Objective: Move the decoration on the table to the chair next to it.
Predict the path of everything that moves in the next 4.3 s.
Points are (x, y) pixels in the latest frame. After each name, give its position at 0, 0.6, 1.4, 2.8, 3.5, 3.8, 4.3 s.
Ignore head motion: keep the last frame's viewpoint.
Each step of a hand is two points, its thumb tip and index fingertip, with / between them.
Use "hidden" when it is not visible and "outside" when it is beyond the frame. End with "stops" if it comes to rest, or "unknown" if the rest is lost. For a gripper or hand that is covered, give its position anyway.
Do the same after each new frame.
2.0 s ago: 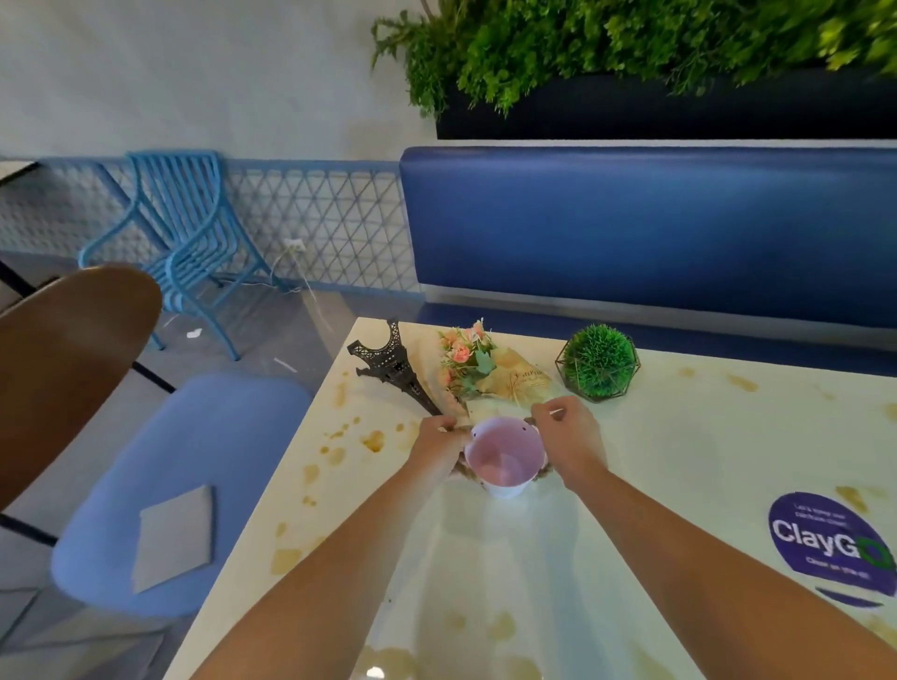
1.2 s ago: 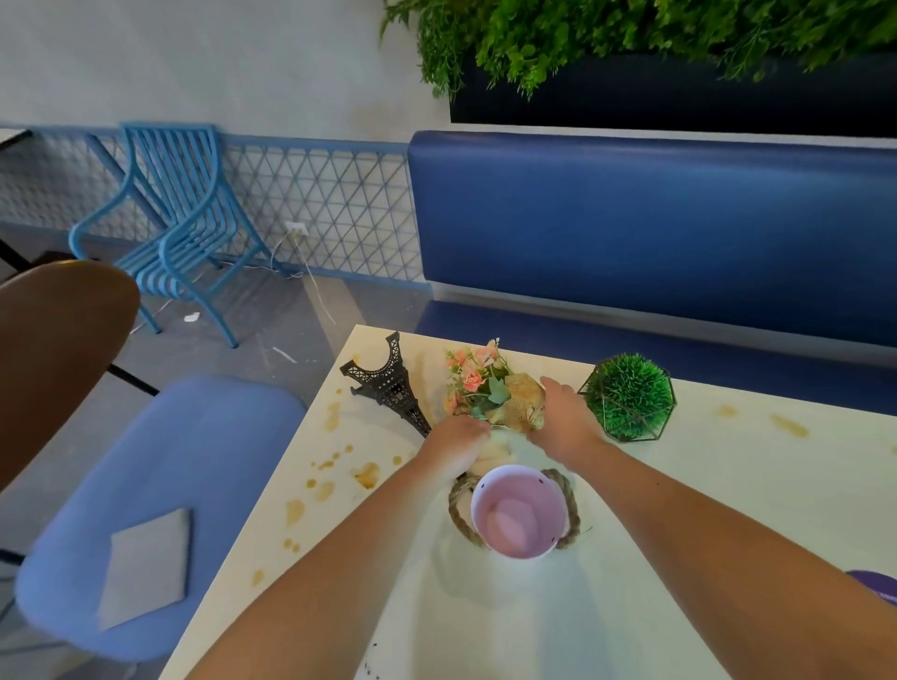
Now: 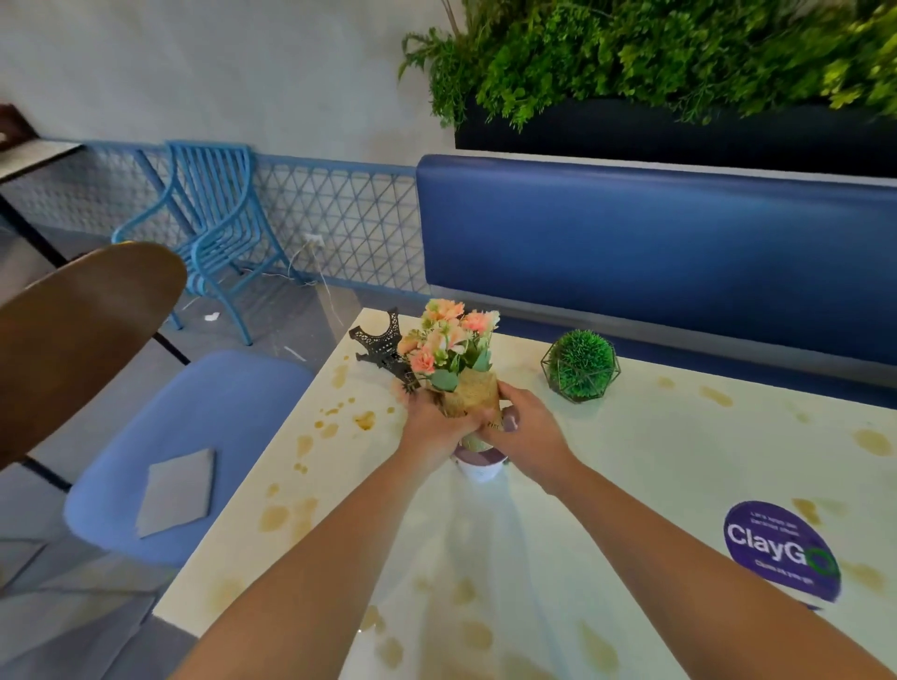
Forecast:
small lilac bucket pot: (481, 464) (485, 471) (482, 484) (193, 397) (203, 383) stops
peach flower bouquet: (453, 356) (472, 385) (466, 427) (154, 350) (170, 347) stops
left hand: (496, 415)/(464, 387) (503, 445)/(454, 419) (489, 464)/(460, 438) (190, 378)/(170, 366) (201, 370)/(176, 361) (199, 387)/(164, 371) (240, 386)/(236, 391)
right hand: (473, 425)/(479, 388) (497, 461)/(501, 423) (483, 476)/(496, 425) (183, 368)/(184, 360) (196, 363)/(205, 352) (205, 372)/(218, 358) (265, 371)/(260, 371)

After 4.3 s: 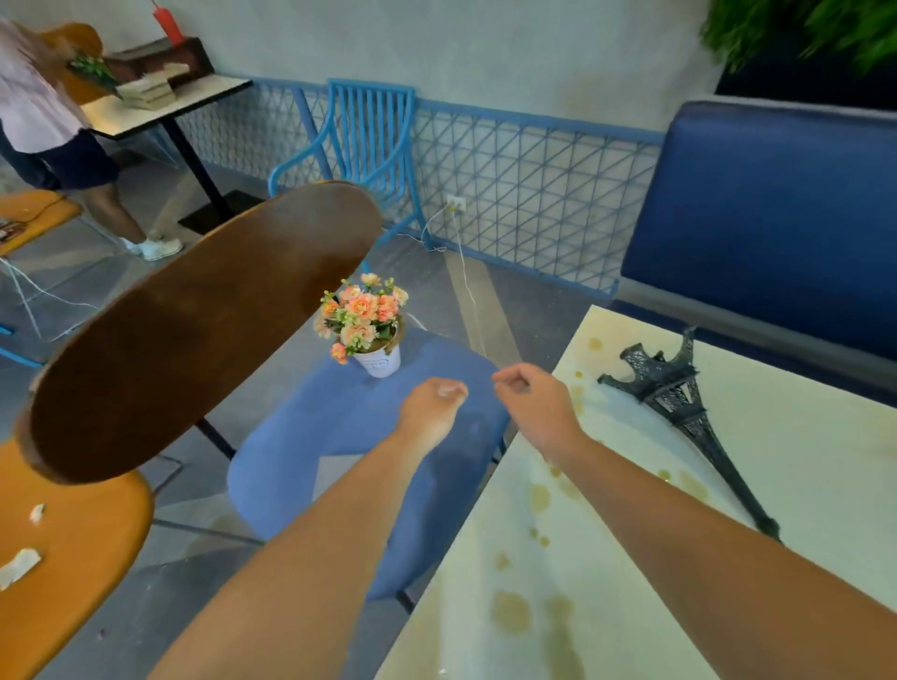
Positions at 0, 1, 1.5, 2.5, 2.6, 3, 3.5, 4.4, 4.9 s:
black Eiffel Tower model: (677, 401) (682, 399) (707, 391) (361, 383) (348, 389) (321, 390) (330, 373) (311, 365) (319, 376)
left hand: (457, 392)/(457, 400) (669, 456)/(686, 430) (720, 426)/(705, 362) (340, 351)/(331, 343) (320, 360)/(315, 352) (292, 364)/(291, 357) (300, 347)/(293, 344) (333, 376)/(315, 363) (554, 433)/(549, 417)
right hand: (502, 382)/(493, 381) (789, 509)/(789, 480) (824, 379)/(834, 359) (367, 382)/(368, 378) (350, 385)/(360, 380) (326, 387)/(331, 396) (342, 392)/(331, 378) (380, 404)/(388, 382) (605, 455)/(583, 438)

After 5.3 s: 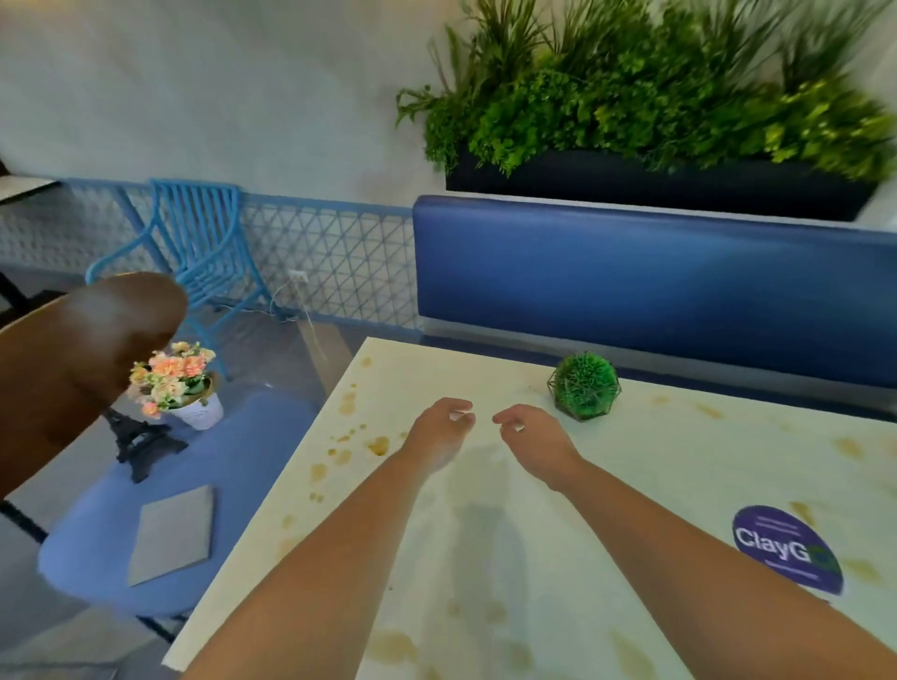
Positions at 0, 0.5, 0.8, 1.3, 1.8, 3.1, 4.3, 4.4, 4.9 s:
green grass ball in wire frame: (584, 386) (584, 386) (589, 387) (574, 396) (471, 398) (265, 405) (252, 402) stops
left hand: (471, 412)/(472, 405) (555, 389)/(556, 389) (574, 379)/(565, 380) (572, 372)/(548, 395) (459, 384)/(438, 399) (247, 396)/(230, 402) (346, 375)/(351, 375) (385, 379)/(388, 380) (654, 441)/(640, 433)
right hand: (511, 421)/(491, 417) (616, 399)/(609, 387) (625, 382)/(625, 379) (601, 377)/(604, 380) (494, 378)/(499, 379) (264, 396)/(273, 391) (384, 368)/(393, 360) (428, 377)/(437, 369) (708, 467)/(709, 450)

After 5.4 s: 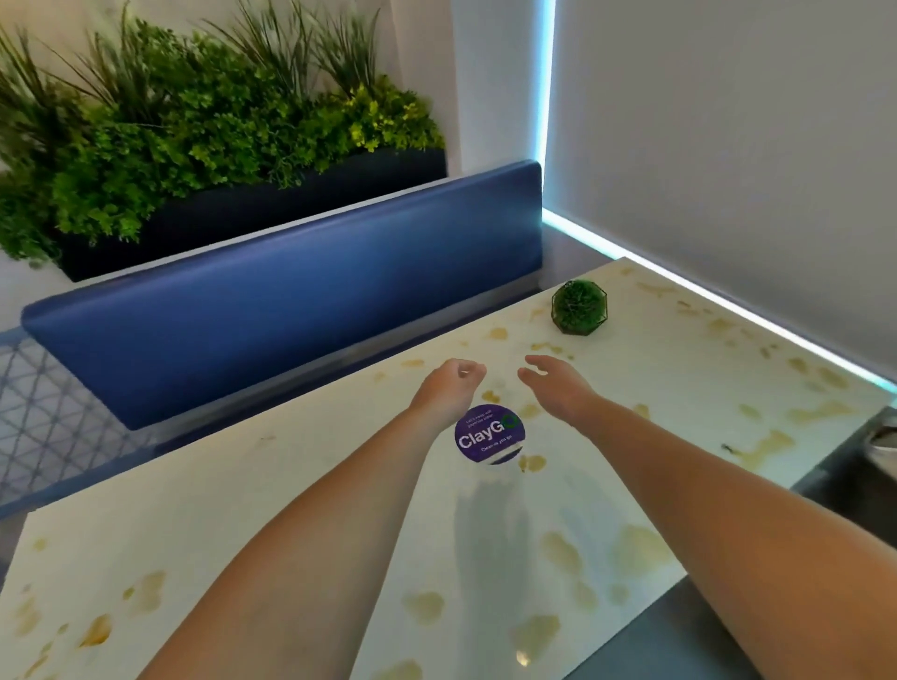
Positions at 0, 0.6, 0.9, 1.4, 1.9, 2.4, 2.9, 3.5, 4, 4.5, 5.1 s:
green grass ball in wire frame: (579, 307) (579, 307) (582, 307) (577, 313) (544, 309) (428, 365) (252, 488) outside outside outside outside
left hand: (483, 362)/(474, 364) (572, 301)/(562, 309) (579, 303)/(566, 309) (575, 294)/(567, 308) (540, 302)/(541, 319) (418, 365)/(417, 378) (233, 486)/(224, 518) outside outside outside outside
right hand: (520, 363)/(525, 352) (616, 299)/(615, 298) (616, 299)/(618, 299) (601, 291)/(603, 300) (567, 284)/(565, 285) (449, 336)/(453, 335) (265, 452)/(275, 444) outside outside outside outside

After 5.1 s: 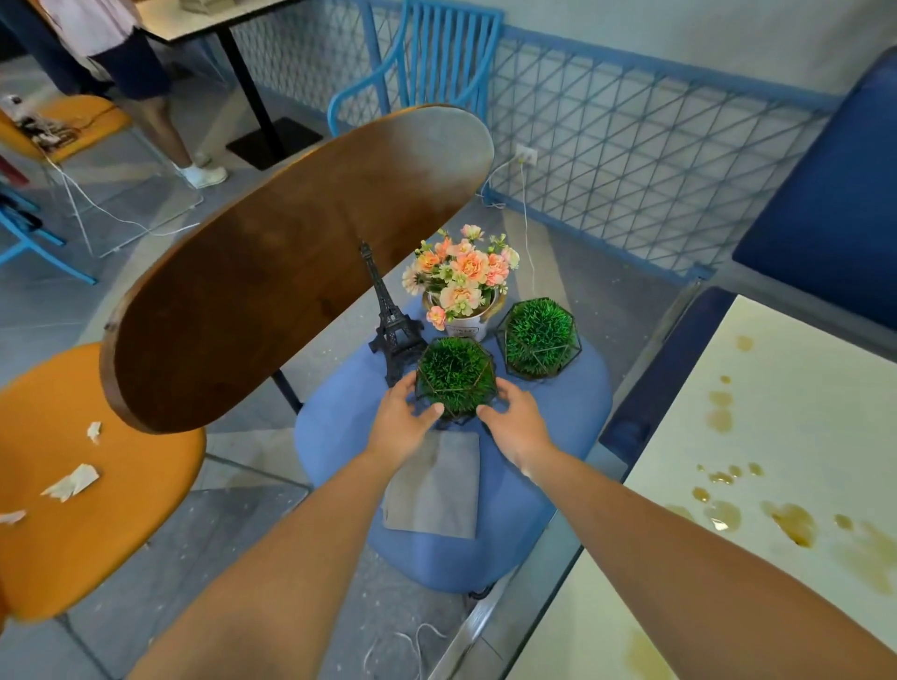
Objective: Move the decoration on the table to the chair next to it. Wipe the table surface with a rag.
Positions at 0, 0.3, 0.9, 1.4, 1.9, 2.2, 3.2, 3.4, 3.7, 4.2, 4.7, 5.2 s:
gray folded rag: (436, 485) (439, 483) (466, 495) outside outside outside outside outside outside outside outside outside
left hand: (440, 406)/(424, 373) (431, 454)/(412, 414) (453, 455)/(436, 452) (556, 614)/(528, 651) outside outside outside/(461, 672) outside outside outside/(464, 678) stops
right hand: (474, 405)/(489, 378) (481, 446)/(486, 446) (487, 462)/(492, 460) (631, 602)/(632, 593) outside outside outside outside outside outside outside outside/(694, 667)

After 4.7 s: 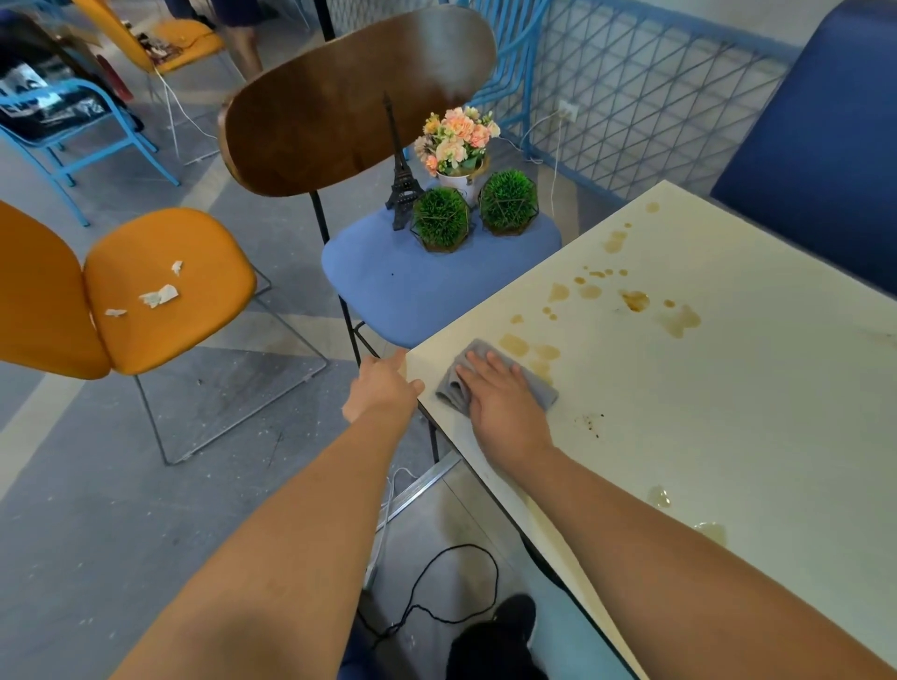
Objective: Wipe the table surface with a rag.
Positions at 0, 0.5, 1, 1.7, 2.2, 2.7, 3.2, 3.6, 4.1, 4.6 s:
gray folded rag: (492, 381) (565, 382) (546, 375) (540, 330) (539, 329) (523, 335) (527, 333) (550, 323) (580, 313) (594, 330)
left hand: (414, 380)/(399, 348) (412, 381)/(404, 352) (416, 351)/(421, 356) (487, 289)/(486, 312) (496, 287)/(490, 299) (498, 289)/(491, 302) (497, 290)/(498, 298) (514, 289)/(530, 292) (503, 290)/(544, 281) (550, 279)/(533, 272)
right hand: (476, 388)/(461, 359) (549, 385)/(540, 358) (522, 375)/(515, 355) (522, 325)/(515, 297) (516, 315)/(519, 292) (501, 325)/(500, 312) (510, 326)/(501, 315) (529, 317)/(529, 301) (561, 306)/(560, 288) (561, 322)/(566, 307)

